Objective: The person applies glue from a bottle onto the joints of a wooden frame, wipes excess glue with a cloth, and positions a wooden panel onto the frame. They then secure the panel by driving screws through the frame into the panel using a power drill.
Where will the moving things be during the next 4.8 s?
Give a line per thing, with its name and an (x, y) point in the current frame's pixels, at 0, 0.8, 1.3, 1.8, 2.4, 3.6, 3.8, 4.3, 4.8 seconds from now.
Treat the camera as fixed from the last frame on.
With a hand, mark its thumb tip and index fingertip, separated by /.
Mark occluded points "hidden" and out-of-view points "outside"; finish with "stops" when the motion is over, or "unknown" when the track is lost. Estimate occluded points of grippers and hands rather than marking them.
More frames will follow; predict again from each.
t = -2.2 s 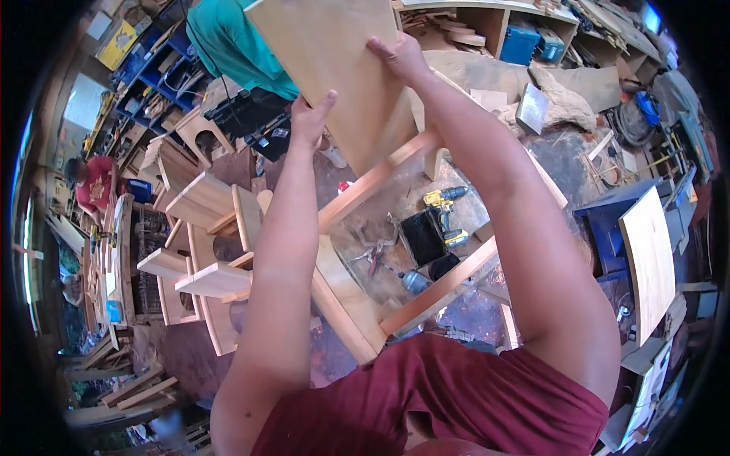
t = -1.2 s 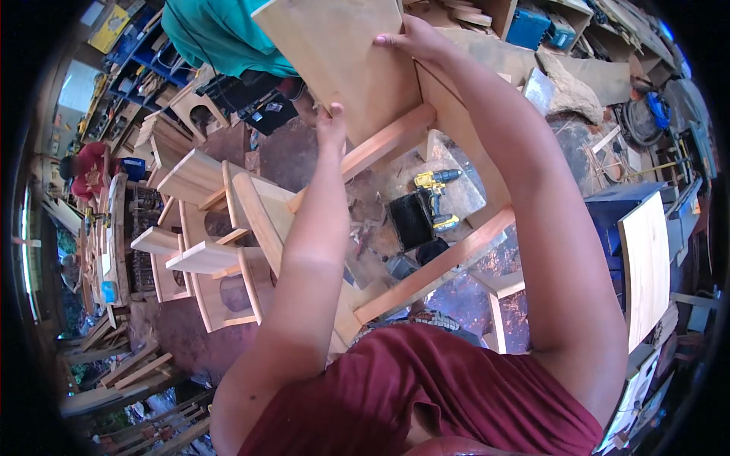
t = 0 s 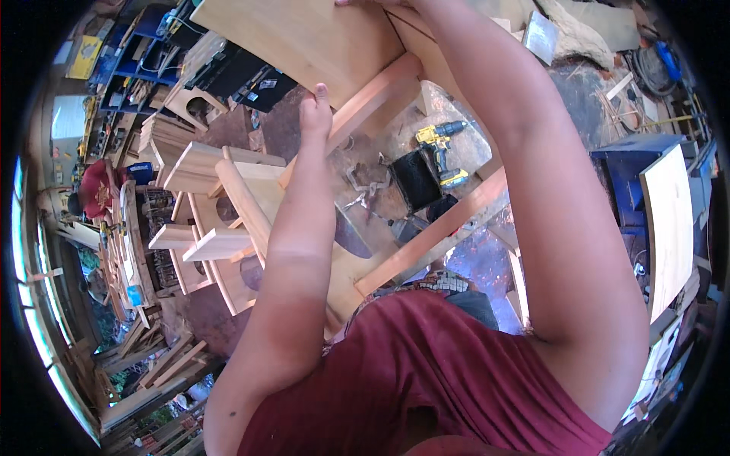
left hand: (323, 78)/(322, 78) (324, 80)/(322, 81) (321, 81)/(323, 82) (320, 81)/(322, 83) (333, 80)/(325, 78) (340, 106)/(327, 85) stops

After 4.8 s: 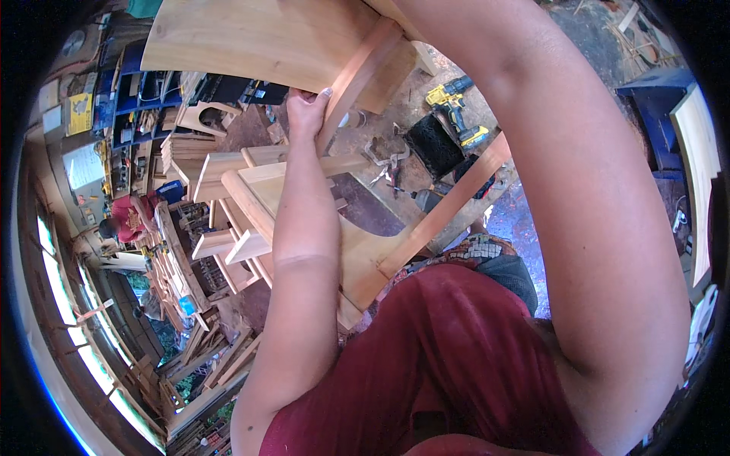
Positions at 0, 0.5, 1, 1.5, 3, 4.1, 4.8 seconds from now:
left hand: (331, 87)/(312, 72) (332, 89)/(313, 73) (329, 89)/(310, 73) (336, 92)/(316, 75) (308, 71)/(308, 68) (293, 72)/(297, 71) (299, 70)/(300, 69)
right hand: outside outside outside outside (522, 57)/(448, 38) (467, 176)/(468, 173) (459, 185)/(459, 182)

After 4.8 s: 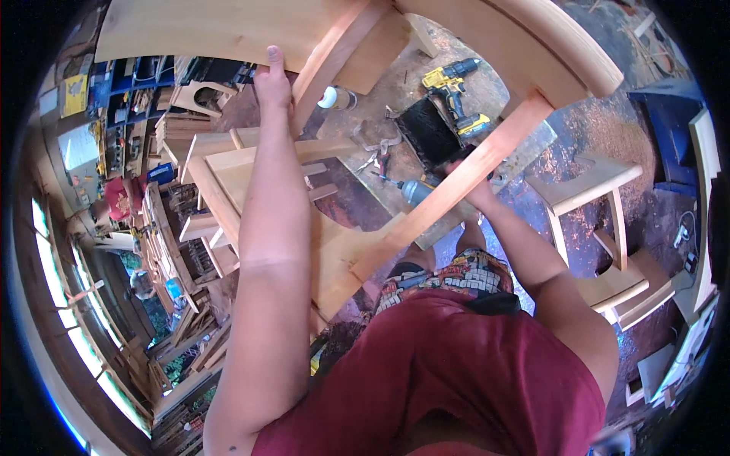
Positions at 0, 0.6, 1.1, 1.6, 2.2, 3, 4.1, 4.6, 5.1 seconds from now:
wide wooden panel: (257, 21) (244, 6) (258, 3) (262, 10) (260, 7) (254, 13) (252, 13) (245, 13) (254, 9)
blue-grey power drill: (420, 193) (428, 185) (433, 214) (516, 168) (520, 142) (526, 149) stops
metal locking C-clamp: (379, 153) (379, 153) (379, 153) (379, 153) (379, 153) (379, 153) (373, 152) (377, 159) (347, 113)
left hand: (273, 42)/(278, 42) (275, 41)/(281, 48) (268, 52)/(274, 58) (260, 49)/(273, 53) (263, 48)/(277, 51) (260, 46)/(276, 50) (257, 52)/(272, 53) (255, 52)/(273, 52) (260, 47)/(276, 51)
right hand: (453, 175)/(453, 172) (442, 217)/(452, 201) (429, 218)/(427, 196) (501, 173)/(502, 151) (501, 143)/(497, 135) (448, 212)/(450, 214) (367, 167)/(374, 158) (384, 182)/(385, 164) (348, 150)/(343, 121)

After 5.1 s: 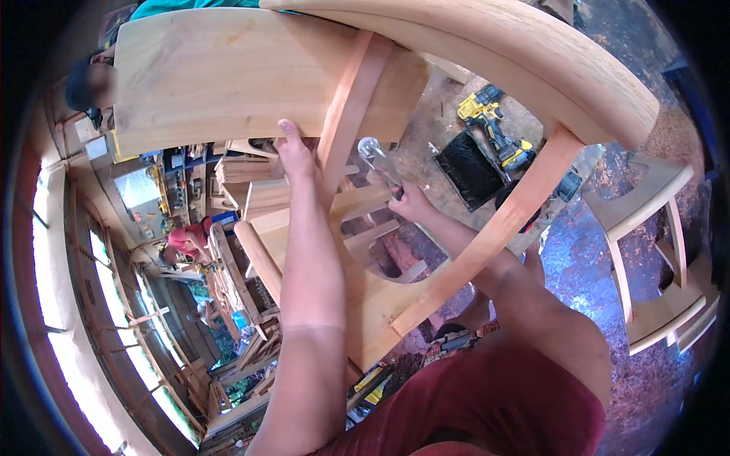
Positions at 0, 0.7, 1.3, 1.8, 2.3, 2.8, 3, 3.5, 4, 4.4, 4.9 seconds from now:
wide wooden panel: (265, 78) (265, 79) (265, 78) (264, 81) (269, 75) (267, 82) (272, 78) (275, 78) (278, 70) (265, 68) (310, 41)
metal locking C-clamp: (381, 166) (366, 142) (364, 140) (361, 142) (398, 178) (434, 197) (443, 209) (441, 218) stops
black and red cloth: (516, 203) (516, 203) (516, 203) (516, 203) (516, 203) (516, 203) (516, 203) (516, 203) (516, 203) (528, 218) (506, 205)
left hand: (278, 117)/(299, 113) (278, 119)/(297, 114) (278, 117)/(296, 113) (276, 118)/(297, 115) (272, 120)/(293, 112) (280, 114)/(299, 112) (285, 113)/(302, 110) (275, 115)/(302, 116) (314, 101)/(320, 108) (302, 103)/(309, 104) (321, 69)/(341, 70)
right hand: (391, 199)/(383, 170) (371, 169)/(366, 147) (361, 162)/(358, 151) (363, 164)/(359, 150) (412, 204)/(407, 178) (443, 213)/(446, 198) (454, 223)/(457, 210) (541, 219)/(551, 221) (552, 206)/(551, 199) (521, 210)/(528, 202) (517, 155)/(517, 156)

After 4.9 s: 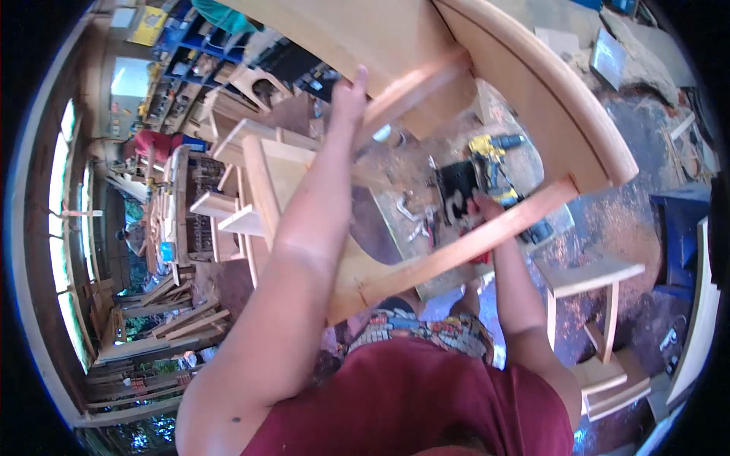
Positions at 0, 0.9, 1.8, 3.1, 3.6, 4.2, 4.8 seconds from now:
wide wooden panel: (365, 34) (324, 32) (304, 43) (306, 46) (312, 44) (306, 43) (302, 53)
metal locking C-clamp: (465, 207) (407, 234) (357, 188) (363, 143) (372, 145) (363, 151) (388, 209)
left hand: (364, 60)/(371, 70) (335, 81)/(334, 79) (320, 81)/(322, 87) (316, 82)/(322, 88) (323, 81)/(329, 85) (315, 80)/(317, 85) (306, 82)/(313, 85)
right hand: (474, 195)/(473, 196) (427, 222)/(421, 213) (364, 204)/(364, 185) (350, 157)/(355, 135) (351, 156)/(357, 140) (334, 164)/(341, 145) (379, 220)/(385, 213)

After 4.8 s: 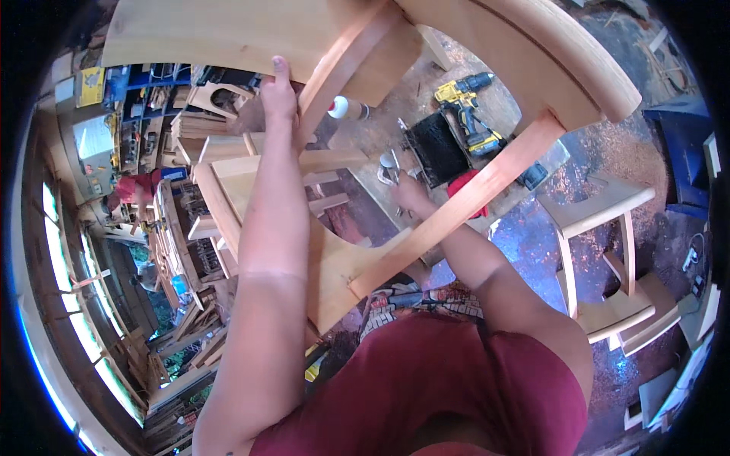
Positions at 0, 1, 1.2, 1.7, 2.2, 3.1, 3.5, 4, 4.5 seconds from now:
wide wooden panel: (268, 25) (306, 8) (274, 26) (286, 14) (274, 30) (264, 19) (287, 11) (271, 8) (264, 12)
metal locking C-clamp: (413, 183) (413, 183) (413, 183) (413, 183) (413, 183) (388, 176) (378, 130) (365, 109) (353, 106)
metal locking C-clamp: (391, 173) (494, 218) stops
left hand: (278, 54)/(289, 55) (285, 47)/(294, 51) (287, 48)/(299, 50) (288, 44)/(301, 48) (282, 50)/(291, 51) (283, 49)/(294, 53) (298, 47)/(302, 48) (290, 52)/(301, 54) (284, 54)/(295, 57)
right hand: (392, 182)/(398, 174) (442, 209)/(445, 202) (434, 203)/(438, 198) (432, 208)/(438, 200) (432, 209)/(436, 200) (397, 203)/(400, 189) (381, 168)/(385, 158) (356, 142)/(358, 132) (344, 138)/(345, 119)

